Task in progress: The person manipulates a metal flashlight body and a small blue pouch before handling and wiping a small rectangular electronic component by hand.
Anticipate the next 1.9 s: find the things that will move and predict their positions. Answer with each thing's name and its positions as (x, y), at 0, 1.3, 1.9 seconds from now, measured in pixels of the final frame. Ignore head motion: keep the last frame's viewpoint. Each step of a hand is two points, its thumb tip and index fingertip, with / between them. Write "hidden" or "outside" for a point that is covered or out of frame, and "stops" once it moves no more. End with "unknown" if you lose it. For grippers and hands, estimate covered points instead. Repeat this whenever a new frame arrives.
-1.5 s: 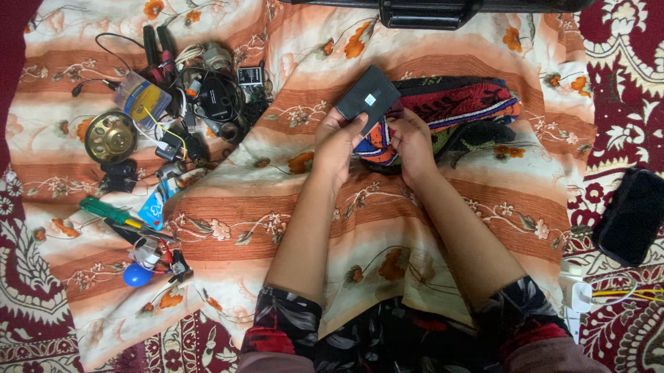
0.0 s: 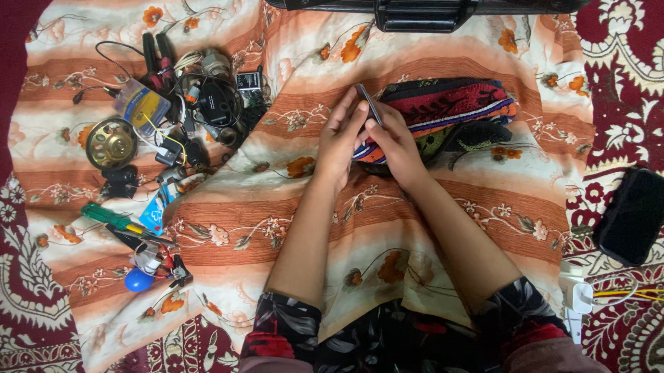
left hand: (362, 108)/(355, 91) (369, 113)/(359, 90) (363, 113)/(340, 82)
right hand: (371, 124)/(367, 106) (379, 116)/(369, 108) (397, 106)/(379, 106)

